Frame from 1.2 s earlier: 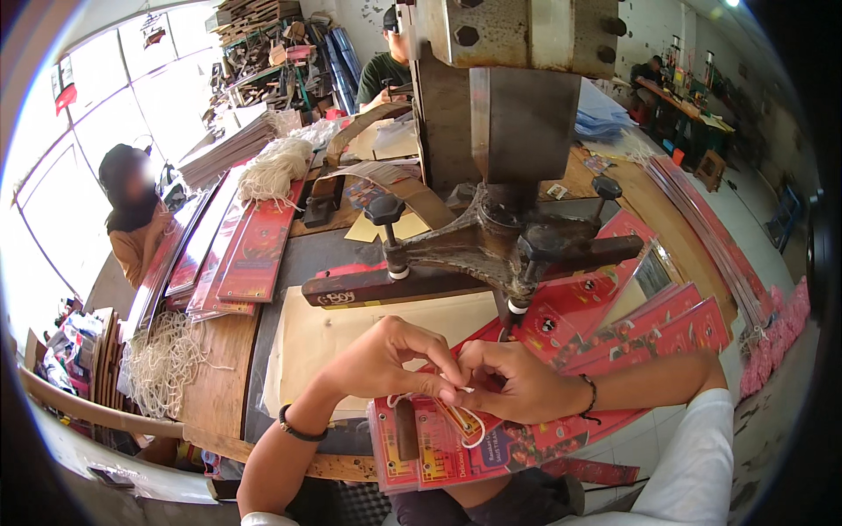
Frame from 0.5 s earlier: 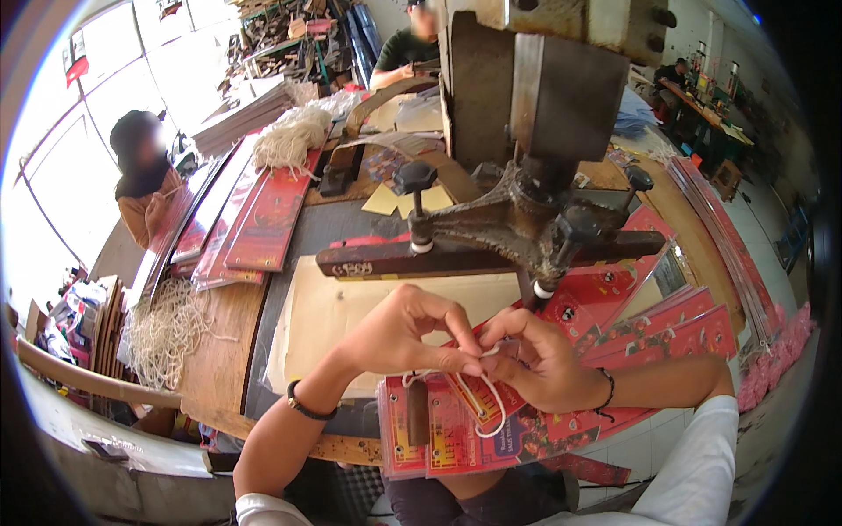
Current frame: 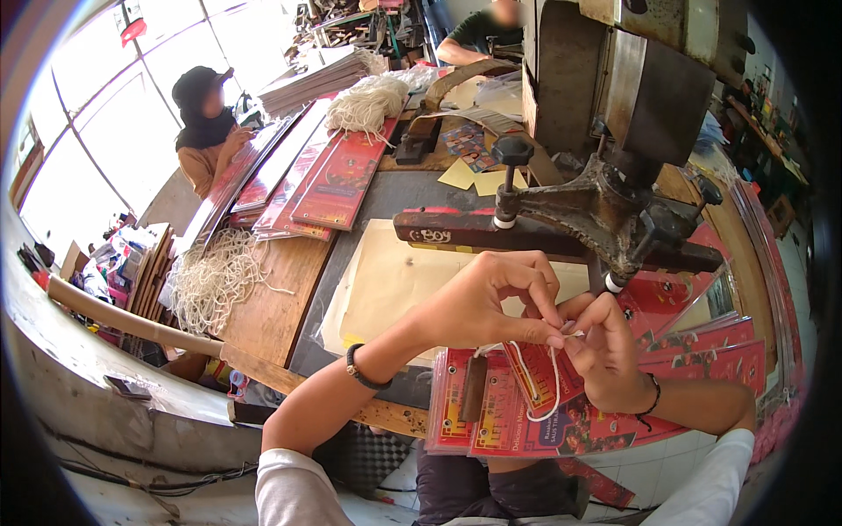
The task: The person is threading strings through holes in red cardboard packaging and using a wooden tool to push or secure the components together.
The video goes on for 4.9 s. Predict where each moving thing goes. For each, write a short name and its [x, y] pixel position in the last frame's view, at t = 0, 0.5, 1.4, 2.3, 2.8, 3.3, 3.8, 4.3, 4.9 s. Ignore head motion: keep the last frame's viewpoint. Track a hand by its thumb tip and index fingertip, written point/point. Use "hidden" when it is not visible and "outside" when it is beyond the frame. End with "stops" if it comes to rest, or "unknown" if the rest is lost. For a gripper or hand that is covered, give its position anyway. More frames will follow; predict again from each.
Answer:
white string: [553, 371] [545, 367] [538, 365] [528, 377] [519, 360] [520, 348] [529, 342] [532, 343] [536, 334]
left hand: [553, 341]/[554, 325] [550, 325]/[559, 311] [548, 335]/[553, 302] [534, 349]/[529, 310] [535, 329]/[544, 325] [528, 338]/[532, 340] [533, 336]/[538, 337] [543, 331]/[542, 315] [544, 315]/[538, 308]
right hand: [563, 344]/[572, 329] [559, 335]/[566, 324] [548, 343]/[562, 316] [536, 351]/[537, 341] [549, 340]/[551, 332] [567, 326]/[568, 315] [587, 314]/[584, 306] [555, 327]/[556, 325] [557, 322]/[557, 317]

